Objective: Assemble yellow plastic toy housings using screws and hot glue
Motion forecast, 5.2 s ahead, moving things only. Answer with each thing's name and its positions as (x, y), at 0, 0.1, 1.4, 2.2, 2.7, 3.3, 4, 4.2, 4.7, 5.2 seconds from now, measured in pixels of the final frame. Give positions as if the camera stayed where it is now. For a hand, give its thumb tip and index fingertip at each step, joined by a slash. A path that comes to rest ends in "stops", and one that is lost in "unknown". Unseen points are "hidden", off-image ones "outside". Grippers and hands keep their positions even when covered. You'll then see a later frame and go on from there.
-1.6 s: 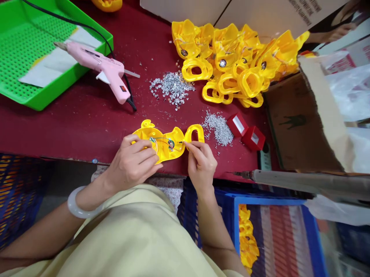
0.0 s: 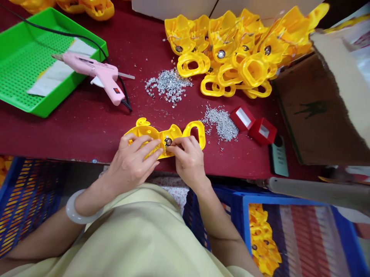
yellow plastic toy housing half with loop handle: (165, 142) (165, 143) (165, 143) (124, 158) (120, 162) (119, 160) (28, 154) (15, 158) (14, 161) (16, 161)
pink hot glue gun: (99, 72) (99, 72) (99, 72) (99, 72) (99, 72) (99, 72) (100, 80) (97, 73) (115, 114) (118, 116)
left hand: (155, 159)/(164, 152) (155, 159)/(163, 152) (146, 133)/(144, 125) (144, 189)/(140, 190) (151, 148)/(141, 146) (157, 147)/(156, 149) (66, 123)/(70, 126) (51, 121)/(58, 126) (46, 121)/(55, 127) (46, 125)/(58, 128)
right hand: (175, 149)/(165, 149) (183, 149)/(170, 148) (191, 154)/(183, 149) (170, 162)/(162, 154) (163, 141)/(159, 134) (166, 138)/(164, 142) (87, 84)/(102, 94) (84, 89)/(101, 92) (104, 134)/(110, 132) (109, 135)/(113, 135)

